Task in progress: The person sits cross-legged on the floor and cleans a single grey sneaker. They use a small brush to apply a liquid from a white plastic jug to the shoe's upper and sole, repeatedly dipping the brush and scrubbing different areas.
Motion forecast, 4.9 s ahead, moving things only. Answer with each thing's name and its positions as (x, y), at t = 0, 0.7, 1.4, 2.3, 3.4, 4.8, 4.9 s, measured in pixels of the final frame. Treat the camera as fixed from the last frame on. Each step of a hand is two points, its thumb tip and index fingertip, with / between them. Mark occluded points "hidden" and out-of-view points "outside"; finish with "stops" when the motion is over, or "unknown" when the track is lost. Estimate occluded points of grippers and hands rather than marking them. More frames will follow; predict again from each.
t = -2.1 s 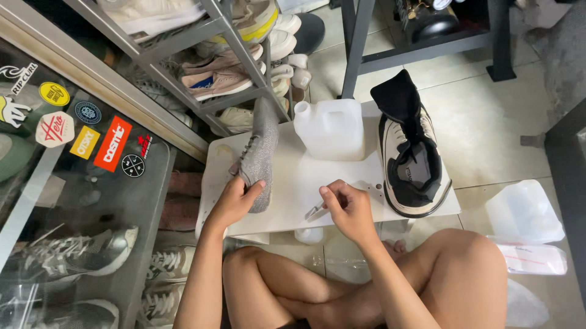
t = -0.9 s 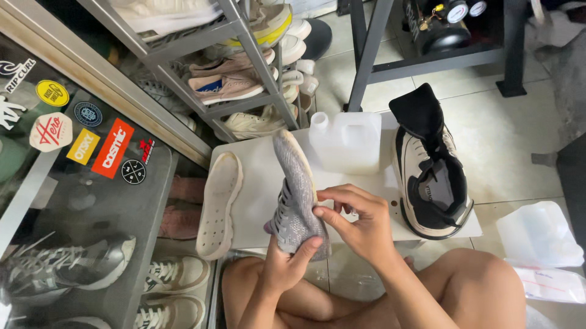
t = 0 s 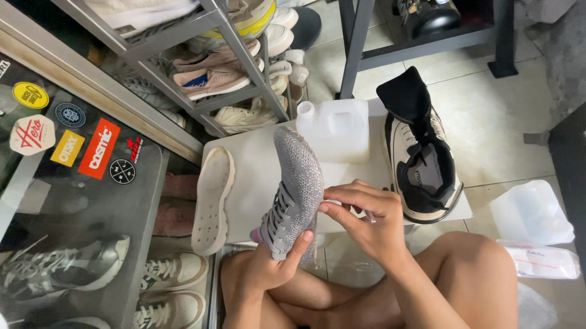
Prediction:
grey knit sneaker: (295, 194) (306, 196) (291, 211) (283, 199) (283, 214) (279, 187) (275, 191)
small clear-handled brush: (368, 216) (362, 229) (357, 217) (341, 231) (343, 222) stops
left hand: (309, 243)/(307, 213) (316, 249)/(310, 214) (306, 257)/(299, 232) (305, 247)/(295, 222) (284, 249)/(283, 219) (304, 230)/(298, 204) (303, 224)/(296, 206)
right hand: (320, 213)/(323, 202) (338, 200)/(339, 209) (332, 205)/(342, 225) (313, 217)/(314, 219) (327, 203)/(307, 195) (308, 216)/(314, 187) (306, 214)/(310, 186)

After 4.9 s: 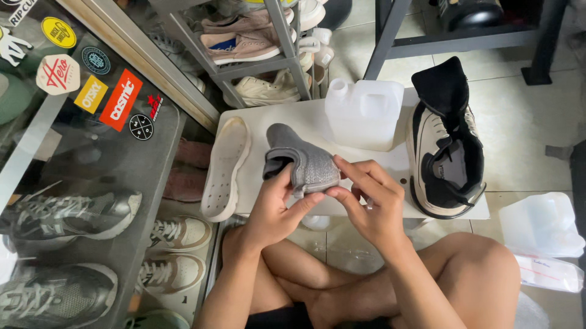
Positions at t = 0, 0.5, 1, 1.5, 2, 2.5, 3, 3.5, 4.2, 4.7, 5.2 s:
grey knit sneaker: (302, 163) (309, 174) (283, 139) (272, 139) (279, 132) (275, 133) (270, 135) (266, 136) (267, 136) (267, 136) (274, 135)
small clear-handled brush: (368, 203) (364, 208) (434, 190) (381, 143) (366, 60) (356, 80) (357, 72) (362, 66) (375, 58) (373, 21) (280, 57)
white wispy scrap: hidden hidden hidden hidden hidden hidden hidden hidden hidden (352, 61) (293, 90)
left hand: (327, 199)/(322, 181) (317, 183)/(305, 198) (275, 195)/(284, 188) (293, 166)/(280, 173) (294, 146)/(297, 159) (291, 147)/(295, 160) (283, 151)/(291, 157) (280, 153)/(289, 158) (281, 153)/(289, 159) (279, 153)/(288, 159) (289, 148)/(295, 161)
right hand: (330, 191)/(339, 163) (320, 206)/(337, 167) (470, 184)/(415, 156) (407, 161)/(389, 155) (358, 63)/(353, 65) (341, 106)/(352, 86) (344, 102)/(352, 87) (356, 85)/(357, 78) (382, 64)/(385, 55) (376, 24)/(381, 26) (275, 55)/(283, 64)

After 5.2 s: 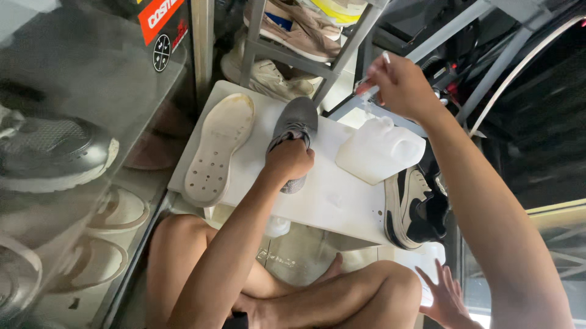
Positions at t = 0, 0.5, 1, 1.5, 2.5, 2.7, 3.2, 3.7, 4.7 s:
grey knit sneaker: (294, 133) (293, 133) (292, 133) (294, 131) (299, 136) (303, 135) (316, 139) (313, 143) (300, 138)
small clear-handled brush: (375, 78) (356, 144) (420, 152) (402, 216) (502, 249) (491, 256) (444, 248) (442, 222) (437, 146)
white wispy scrap: (368, 110) (335, 163) (401, 196) (378, 267) (459, 287) (445, 269) (426, 261) hidden hidden
right hand: (372, 74)/(374, 84) (342, 165)/(355, 176) (412, 171)/(410, 181) (386, 234)/(395, 243) (470, 261)/(468, 253) (469, 264)/(462, 263) (428, 256)/(426, 258) (403, 255)/(399, 241) (416, 155)/(418, 131)

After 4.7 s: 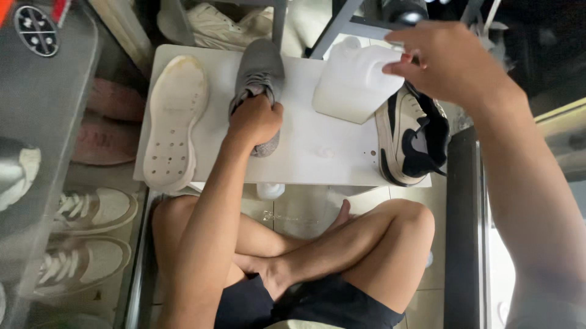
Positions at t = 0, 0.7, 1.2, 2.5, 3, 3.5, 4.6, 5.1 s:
grey knit sneaker: (258, 90) (254, 90) (253, 89) (246, 115) (255, 114) (261, 113) (264, 108) (261, 108)
small clear-handled brush: (414, 58) (396, 42) (395, 3) hidden hidden (364, 57) (386, 36) (395, 41)
left hand: (278, 108)/(268, 121) (277, 109)/(274, 120) (274, 109)/(270, 126) (236, 114)/(237, 138) (242, 116)/(247, 128) (243, 114)/(259, 114) (248, 115)/(263, 115) (247, 116)/(263, 122)
right hand: (388, 77)/(388, 44) (375, 76)/(363, 43) outside unknown

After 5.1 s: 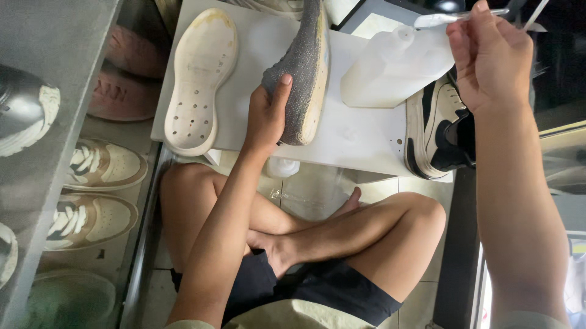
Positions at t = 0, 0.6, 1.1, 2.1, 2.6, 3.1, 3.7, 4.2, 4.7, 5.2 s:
grey knit sneaker: (302, 75) (300, 75) (297, 76) (297, 84) (301, 86) (301, 86) (303, 87) (297, 87) stops
small clear-handled brush: (462, 16) (460, 46) (442, 52) (363, 104) (341, 107) (341, 102) (348, 92) (361, 84) (345, 106) (363, 98)
left hand: (288, 81)/(299, 91) (286, 82)/(296, 95) (284, 83)/(296, 94) (294, 91)/(300, 90) (296, 96)/(300, 92) (295, 95)/(301, 92) (296, 96)/(296, 103) (287, 91)/(298, 88) stops
right hand: (481, 9)/(467, 27) (476, 36)/(467, 55) (463, 48)/(448, 71) (369, 100)/(373, 98) (346, 103)/(352, 98) (347, 95)/(354, 93) (351, 86)/(359, 84) (366, 83)/(378, 85) (344, 106)/(353, 107) (373, 98)/(381, 98)

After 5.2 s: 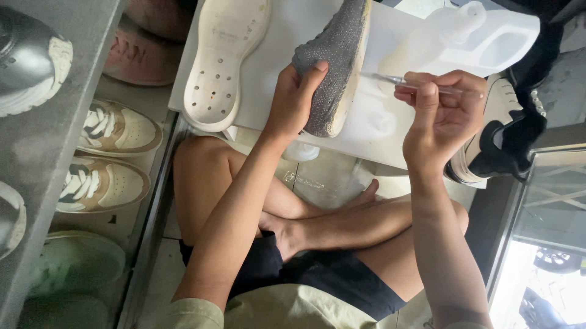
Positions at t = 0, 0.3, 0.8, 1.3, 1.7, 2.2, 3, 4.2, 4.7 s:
small clear-handled brush: (417, 85) (403, 84) (399, 92) (397, 138) (380, 138) (383, 131) (391, 113) (394, 84) (399, 72)
left hand: (324, 68)/(335, 67) (324, 68)/(334, 71) (323, 73)/(326, 81) (326, 76)/(330, 81) stops
right hand: (430, 87)/(439, 88) (411, 91)/(423, 89) (410, 98)/(416, 98) (397, 143)/(406, 145) (385, 145)/(389, 150) (391, 142)/(397, 144) (403, 125)/(409, 124) (407, 92)/(413, 91) (407, 82)/(414, 82)

